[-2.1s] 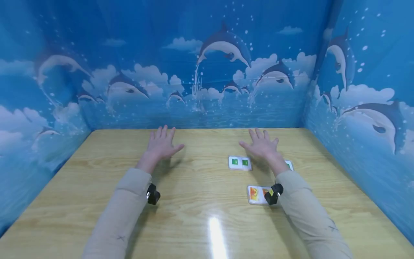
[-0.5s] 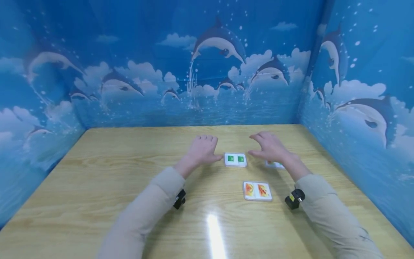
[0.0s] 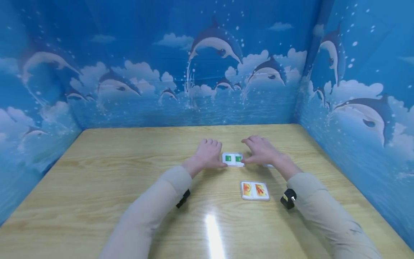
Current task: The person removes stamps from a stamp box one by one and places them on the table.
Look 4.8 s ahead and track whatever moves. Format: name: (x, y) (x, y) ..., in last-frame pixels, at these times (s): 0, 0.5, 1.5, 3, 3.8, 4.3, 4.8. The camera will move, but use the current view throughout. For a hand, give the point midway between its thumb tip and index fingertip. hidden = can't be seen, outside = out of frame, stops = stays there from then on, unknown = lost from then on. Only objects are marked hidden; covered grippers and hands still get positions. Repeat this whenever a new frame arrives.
clear plastic box lid: (233, 158) (233, 158) (233, 159) (236, 155) (237, 156) (236, 161) (230, 175)
right hand: (241, 151) (237, 157) (236, 160) (245, 154) (247, 158) (241, 164) (235, 174)

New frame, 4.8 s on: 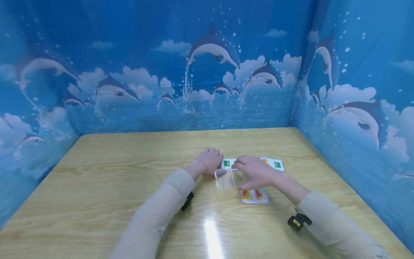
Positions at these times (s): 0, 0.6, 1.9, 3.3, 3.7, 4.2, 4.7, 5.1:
clear plastic box lid: (229, 179) (224, 190) (218, 196) stops
right hand: (234, 178) (228, 190) (228, 180) (237, 153) (237, 152) (235, 154) (235, 160) (236, 163)

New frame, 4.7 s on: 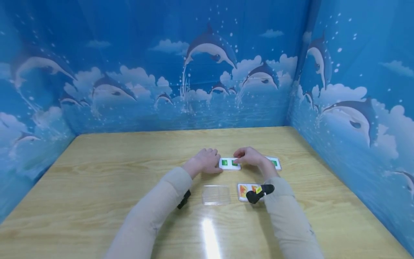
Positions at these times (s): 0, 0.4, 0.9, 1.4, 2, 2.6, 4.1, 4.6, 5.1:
green postage stamp: (235, 163) (235, 163) (235, 161) (235, 160) (235, 157) (235, 150) (233, 153) stops
right hand: (233, 159) (234, 161) (234, 160) (235, 159) (237, 157) (238, 149) (236, 151) (236, 151) (237, 148)

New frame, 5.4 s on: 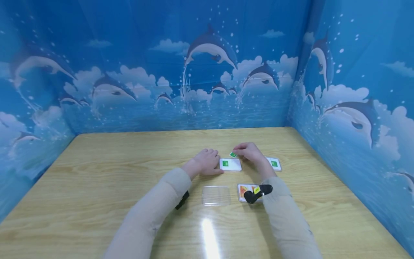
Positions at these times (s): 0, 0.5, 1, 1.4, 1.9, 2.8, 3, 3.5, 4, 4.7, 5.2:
green postage stamp: (225, 163) (225, 163) (226, 163) (226, 162) (227, 160) (228, 157) (228, 156) (229, 151) (227, 147) (225, 149) (224, 150)
right hand: (233, 151) (226, 158) (225, 162) (226, 161) (227, 159) (229, 155) (230, 154) (230, 148) (229, 145) stops

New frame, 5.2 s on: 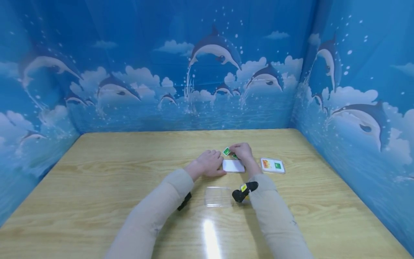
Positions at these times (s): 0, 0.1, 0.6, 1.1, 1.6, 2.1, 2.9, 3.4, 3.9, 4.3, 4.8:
left hand: (223, 167) (223, 167) (221, 164) (213, 157) (206, 153) (210, 167) (212, 190) (213, 198) (215, 198) (215, 198) (218, 193)
right hand: (230, 149) (231, 148) (234, 145) (237, 142) (234, 151) (229, 170) (226, 193) (224, 196) (224, 196) (224, 198) (225, 194)

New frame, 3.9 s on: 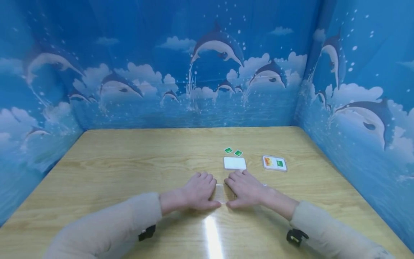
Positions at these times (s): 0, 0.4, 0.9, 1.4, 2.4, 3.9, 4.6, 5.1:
clear plastic box lid: (221, 194) (221, 195) (222, 191) (226, 179) (235, 164) stops
left hand: (216, 194) (216, 194) (219, 190) (220, 180) (226, 166) stops
right hand: (225, 193) (226, 195) (227, 191) (230, 179) (239, 165) stops

